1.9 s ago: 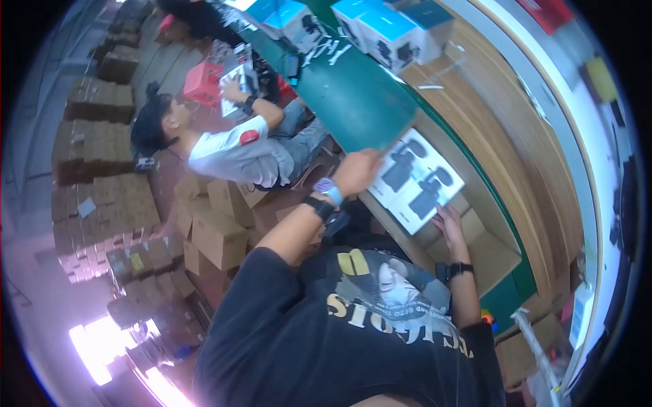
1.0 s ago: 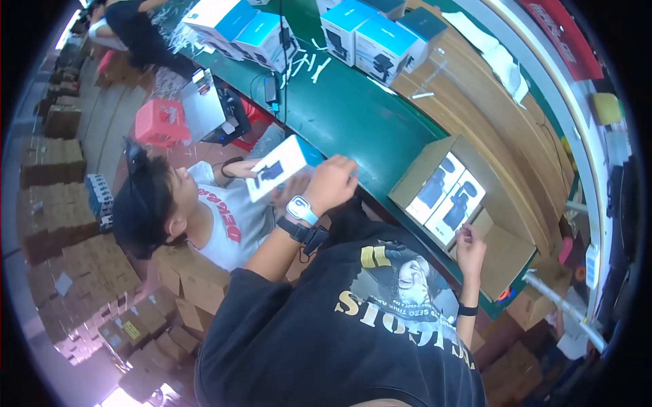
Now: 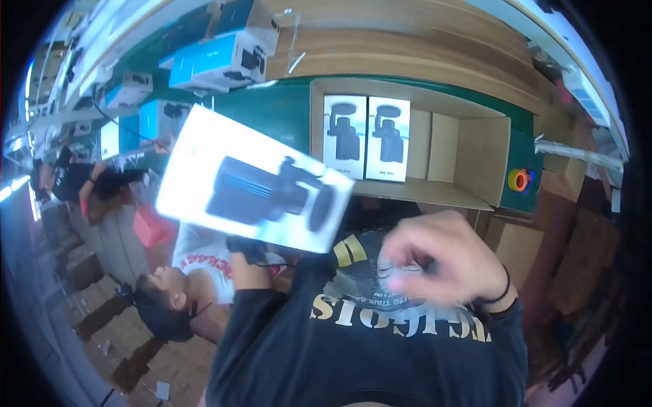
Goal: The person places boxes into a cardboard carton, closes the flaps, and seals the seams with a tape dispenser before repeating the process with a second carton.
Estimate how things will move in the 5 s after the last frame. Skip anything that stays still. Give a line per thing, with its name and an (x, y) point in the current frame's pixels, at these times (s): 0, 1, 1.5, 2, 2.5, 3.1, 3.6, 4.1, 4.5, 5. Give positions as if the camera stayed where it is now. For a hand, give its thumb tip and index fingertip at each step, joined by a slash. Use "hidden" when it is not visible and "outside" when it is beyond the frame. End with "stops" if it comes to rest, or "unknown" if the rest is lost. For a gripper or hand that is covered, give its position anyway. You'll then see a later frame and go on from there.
pair of white microphone boxes: (367, 137) (359, 140) (386, 135) stops
white microphone box: (255, 185) (438, 161) (428, 144) (445, 146) stops
white microphone box: hidden (143, 208) (143, 208) (143, 208) (143, 208) (143, 208) (266, 156) (336, 165) (504, 165) (506, 160)
brown cardboard carton: (407, 144) (407, 144) (407, 144) (423, 141) (441, 146) (439, 146) (434, 142) (445, 150) (455, 150) (457, 151)
left hand: (273, 193)/(247, 162) (327, 146)/(321, 115) (331, 135)/(308, 97) (341, 137)/(332, 123) (350, 135)/(338, 124) (352, 130)/(334, 123) (283, 170)/(247, 152) (336, 210)/(289, 137) (461, 139)/(458, 138) (475, 135)/(465, 131)
right hand: (393, 284)/(396, 267) (434, 184)/(477, 156) (432, 156)/(435, 144) (489, 127)/(498, 115) (503, 137)/(512, 114) (504, 135)/(513, 112) (510, 141)/(520, 118) (499, 131)/(519, 115) (502, 180)/(514, 159) (487, 207)/(502, 178)

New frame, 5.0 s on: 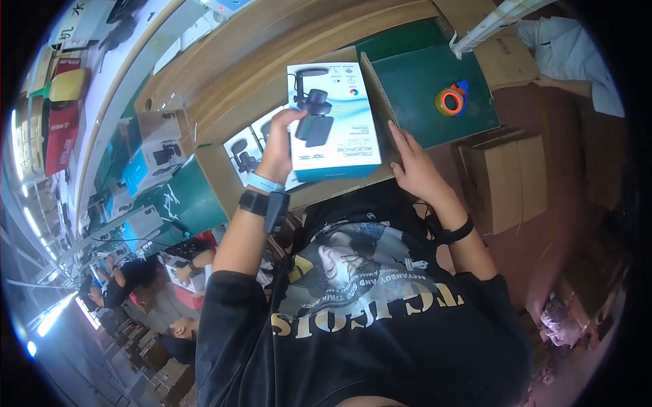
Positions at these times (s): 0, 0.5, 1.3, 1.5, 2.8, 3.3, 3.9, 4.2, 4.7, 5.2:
white microphone box: (331, 119) (339, 115) (338, 110) (338, 110) (372, 112) hidden hidden hidden hidden hidden
brown cardboard carton: (295, 142) (294, 141) (290, 141) (290, 144) (300, 144) (322, 132) (324, 134) (330, 137) (361, 122) (361, 120)
orange and blue tape dispenser: (451, 99) (451, 99) (451, 99) (451, 99) (451, 99) (451, 99) (451, 99) (453, 109) (380, 84) (384, 45)
left hand: (305, 113)/(310, 110) (353, 118)/(304, 108) (326, 93)/(304, 95) (330, 101)/(299, 99) (226, 182)/(220, 182) (306, 190)/(299, 170) (284, 160)/(245, 148) (247, 143)/(236, 159) (285, 124)/(270, 136) (290, 126)/(272, 134)
right hand: (396, 164)/(392, 123) (395, 161)/(393, 118) (388, 172)/(382, 118) (388, 170)/(383, 115) (408, 103)/(419, 89) (364, 136)/(377, 128) (396, 104)/(397, 97) (453, 112)/(461, 112) (399, 90)/(387, 70) (389, 50)/(388, 46)

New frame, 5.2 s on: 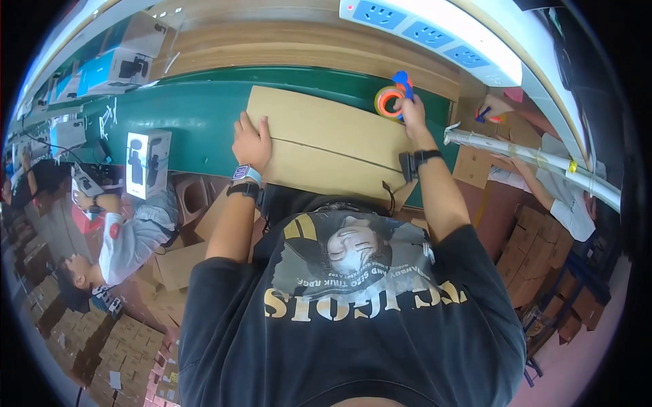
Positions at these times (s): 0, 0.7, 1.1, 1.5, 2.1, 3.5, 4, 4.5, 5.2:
orange and blue tape dispenser: (394, 97) (340, 153) (330, 156) (291, 145) (286, 143) (439, 169) (431, 150) (411, 254) (419, 257)
left hand: (263, 118)/(241, 112) (286, 129)/(273, 124) (296, 138)/(302, 144) (244, 130)/(248, 136) (260, 162)/(257, 119) (385, 203)/(393, 179) (374, 208)/(396, 184) (397, 232)/(412, 215) (413, 241)/(420, 233)
right hand: (395, 102)/(396, 97) (348, 161)/(349, 141) (339, 167)/(340, 142) (310, 158)/(304, 130) (305, 163)/(289, 136) (432, 165)/(435, 161) (422, 129)/(423, 133) (430, 244)/(420, 238) (437, 239)/(427, 236)

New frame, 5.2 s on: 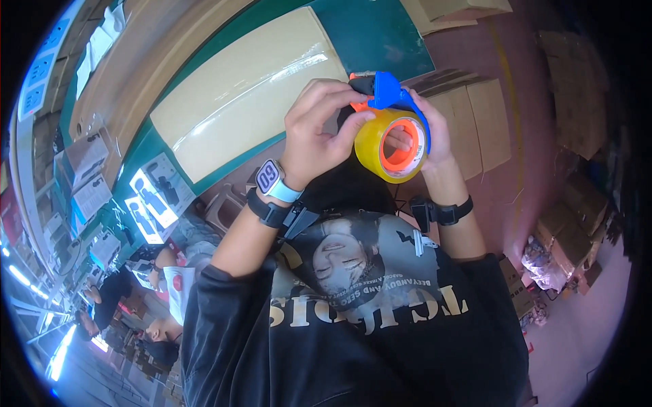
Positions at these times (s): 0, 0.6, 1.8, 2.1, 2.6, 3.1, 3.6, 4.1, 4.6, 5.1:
brown cardboard carton: (244, 94) (244, 94) (244, 94) (244, 94) (244, 94) (244, 94) (259, 91) stops
orange and blue tape dispenser: (390, 130) (382, 153) (357, 209) (340, 228) (367, 73) (372, 17) (351, 29) (359, 59) (364, 124) (388, 186)
left hand: (367, 114)/(362, 97) (357, 138)/(358, 128) (317, 212)/(313, 214) (266, 198)/(252, 198) (304, 19)/(303, 19) outside (284, 25)/(288, 24) (296, 23)/(289, 17) (352, 98)/(354, 84) (354, 57)/(350, 41)
right hand: (414, 92)/(397, 97) (404, 110)/(382, 129) (444, 170)/(357, 131) (407, 171)/(357, 163) (381, 41)/(373, 47) outside/(372, 6) (341, 8)/(344, 8) (354, 47)/(364, 44) (354, 117)/(366, 111) (385, 169)/(393, 165)

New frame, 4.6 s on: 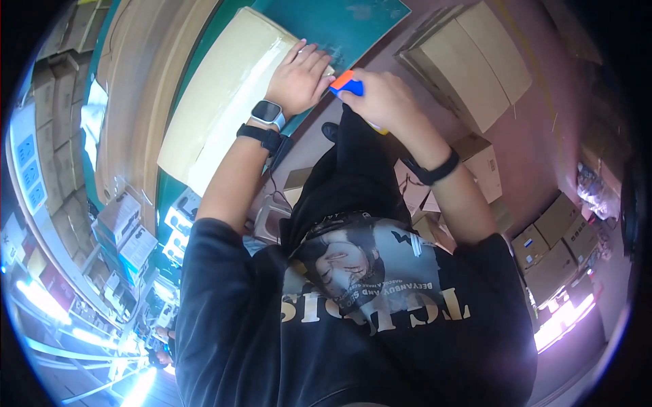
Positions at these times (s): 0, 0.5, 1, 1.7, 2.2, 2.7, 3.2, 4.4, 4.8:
brown cardboard carton: (239, 102) (235, 104) (242, 100) (275, 76) (300, 50) (306, 47) (328, 27) (289, 77) (456, 31)
orange and blue tape dispenser: (357, 97) (412, 151) outside (352, 153) outside outside (451, 2) (325, 0) (523, 29)
left hand: (333, 75)/(329, 60) (316, 34)/(304, 21) (283, 109)/(259, 92) (264, 43)/(228, 51) (320, 31)/(284, 24) (318, 36)/(282, 27) (385, 23)/(362, 4) (246, 185)/(219, 183) (320, 76)/(308, 87)
right hand: (343, 93)/(355, 82) (403, 136)/(411, 128) outside/(273, 1) (381, 146)/(359, 133) outside outside (431, 38)/(421, 22) (323, 24)/(305, 9) (488, 49)/(481, 26)

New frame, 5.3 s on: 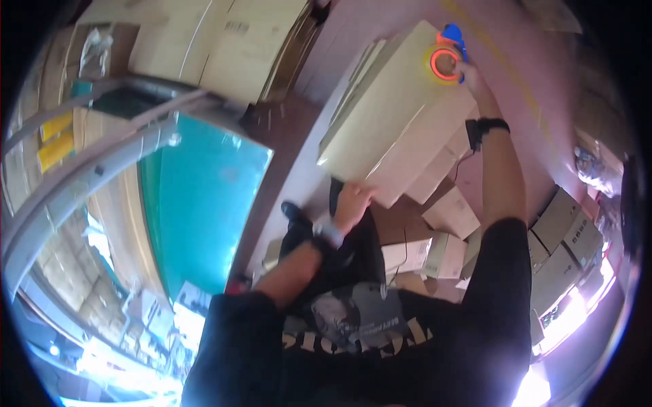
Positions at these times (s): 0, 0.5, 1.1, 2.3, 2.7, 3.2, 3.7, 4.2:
brown cardboard carton: (397, 117) (379, 127) stops
orange and blue tape dispenser: (446, 56) (341, 172) (208, 253) (212, 232) (241, 124) (228, 151) hidden hidden
brown cardboard carton: hidden (267, 300) (287, 293) (271, 318) (177, 252) stops
left hand: (372, 187)/(367, 188) (265, 236)/(264, 234) (270, 284)/(278, 283) (276, 366)/(280, 362) (206, 307)/(203, 314) (215, 310)/(212, 314) (205, 307)/(211, 309) (197, 310)/(191, 314)
right hand: (464, 81)/(464, 61) (360, 173)/(354, 166) (219, 219)/(217, 207) (234, 194)/(234, 186) (261, 103)/(265, 89) (277, 202)/(274, 200) (208, 292)/(201, 274) (210, 287)/(215, 272)

